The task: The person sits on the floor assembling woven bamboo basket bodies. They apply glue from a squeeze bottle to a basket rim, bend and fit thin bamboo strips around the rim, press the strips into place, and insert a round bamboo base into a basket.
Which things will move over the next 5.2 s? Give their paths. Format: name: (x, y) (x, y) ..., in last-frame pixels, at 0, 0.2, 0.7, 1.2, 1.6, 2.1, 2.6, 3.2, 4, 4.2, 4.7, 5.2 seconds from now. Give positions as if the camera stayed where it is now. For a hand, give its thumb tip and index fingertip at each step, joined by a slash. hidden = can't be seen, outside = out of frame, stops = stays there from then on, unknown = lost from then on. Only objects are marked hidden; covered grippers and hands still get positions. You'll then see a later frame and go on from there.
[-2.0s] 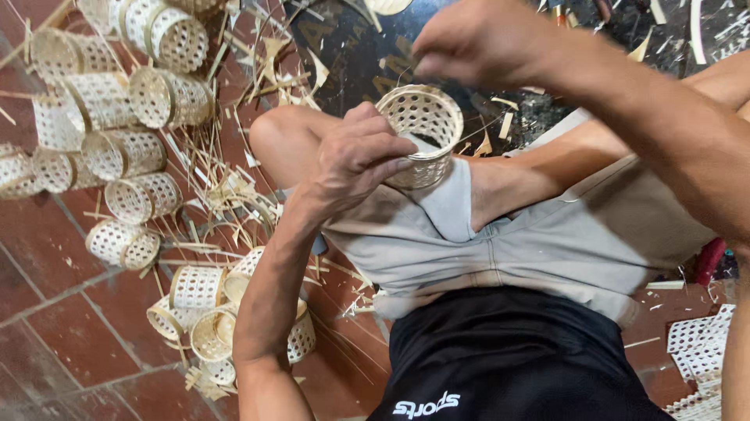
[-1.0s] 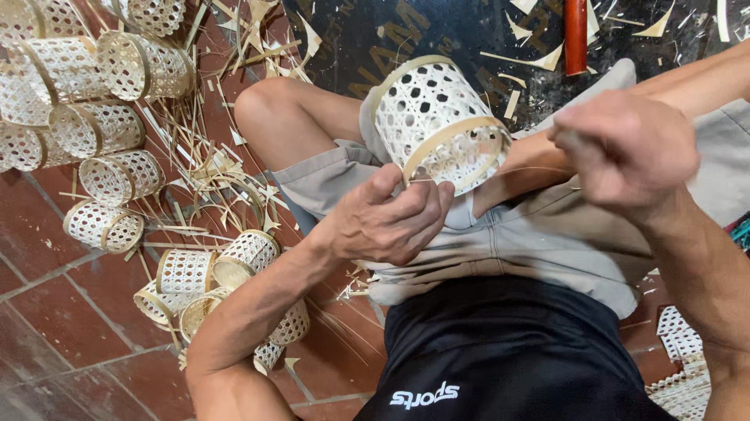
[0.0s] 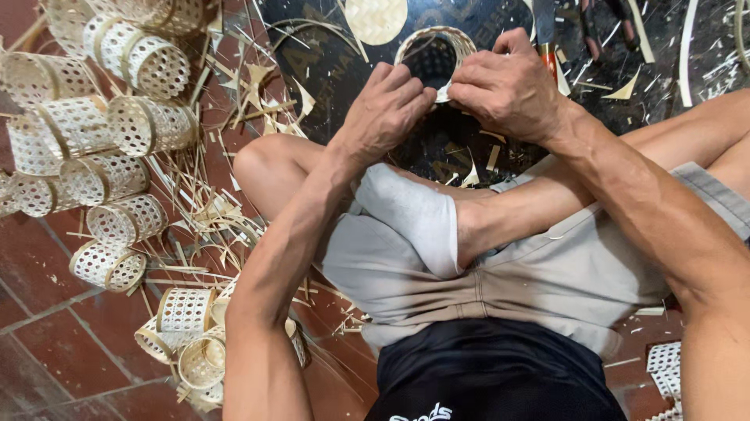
woven bamboo basket body: (435, 63) (433, 68) (415, 138) (405, 197) (414, 204) (425, 200) (406, 199) (412, 194) (409, 215) (412, 218) (457, 118) (456, 116)
left hand: (427, 105)/(431, 91) (423, 106)/(426, 95) (403, 188)/(407, 175) (402, 239)/(401, 226) (413, 256)/(411, 234) (414, 267)/(418, 237) (380, 236)/(367, 206) (394, 218)/(374, 187) (384, 262)/(369, 227) (391, 266)/(371, 232) (421, 112)/(422, 94) (422, 118)/(422, 104)
right hand: (455, 101)/(458, 94) (449, 100)/(450, 95) (458, 183)/(448, 171) (445, 224)/(438, 212) (462, 244)/(448, 227) (469, 259)/(448, 243) (430, 256)/(412, 243) (424, 246)/(408, 230) (442, 255)/(434, 237) (451, 257)/(445, 237) (466, 150)/(485, 111) (440, 132)/(432, 127)

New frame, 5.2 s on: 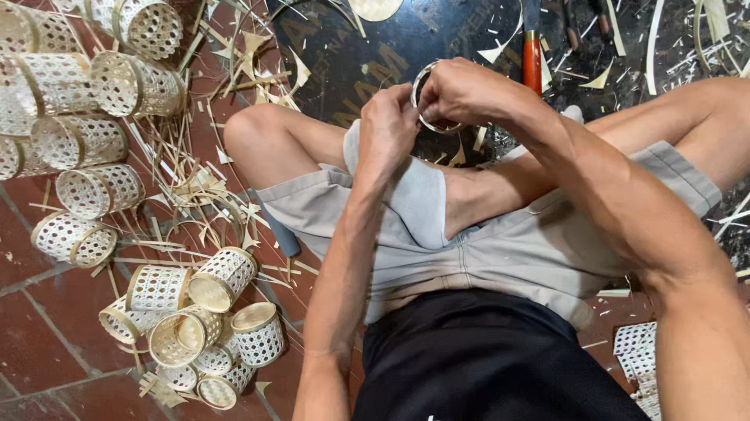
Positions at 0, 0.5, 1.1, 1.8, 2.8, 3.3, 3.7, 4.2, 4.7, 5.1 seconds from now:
woven bamboo basket body: (445, 98) (443, 98) (443, 103) (449, 102) (449, 109) (453, 104) (467, 93) (438, 87) (438, 76) (437, 71)
left hand: (413, 97)/(415, 83) (417, 106)/(423, 97) (417, 104)/(425, 95) (420, 102)/(425, 89) (419, 109)/(425, 100) (412, 110)/(414, 94) (414, 132)/(407, 103) (415, 106)/(407, 79) (413, 87)/(407, 82) (414, 88)/(401, 78)
right hand: (430, 114)/(422, 110) (430, 115)/(421, 116) (425, 102)/(422, 107) (432, 109)/(429, 107) (433, 122)/(432, 121) (480, 104)/(490, 75) (473, 152)/(500, 120) (468, 92)/(465, 74) (466, 81)/(463, 67) (455, 89)/(460, 58)

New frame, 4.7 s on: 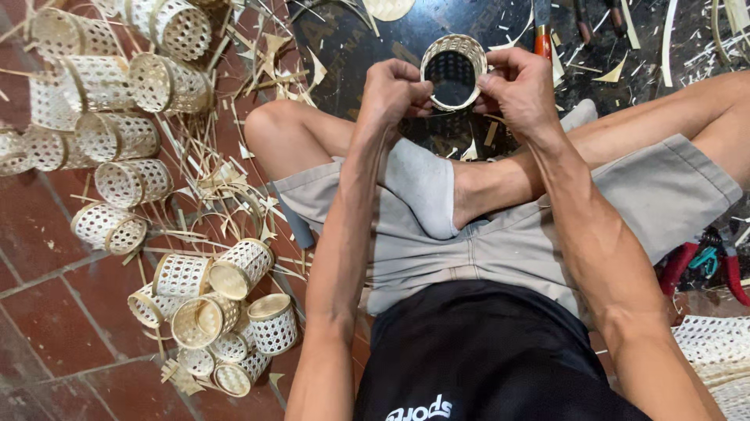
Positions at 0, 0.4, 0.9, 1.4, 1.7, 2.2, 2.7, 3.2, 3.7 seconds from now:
round woven bamboo base: (388, 7) (388, 7) (388, 7) (388, 7) (388, 7) (388, 7) (388, 7) (388, 7) outside
left hand: (429, 84)/(422, 80) (429, 85)/(417, 76) (432, 95)/(424, 61) (448, 110)/(438, 110) (450, 110)/(442, 106) (427, 109)/(429, 97) (428, 100)/(427, 77) (416, 79)/(413, 73) (420, 74)/(415, 68)
right hand: (481, 77)/(478, 63) (469, 84)/(475, 54) (471, 89)/(488, 51) (463, 104)/(472, 96) (472, 104)/(471, 91) (460, 118)/(470, 104) (481, 86)/(490, 66) outside outside

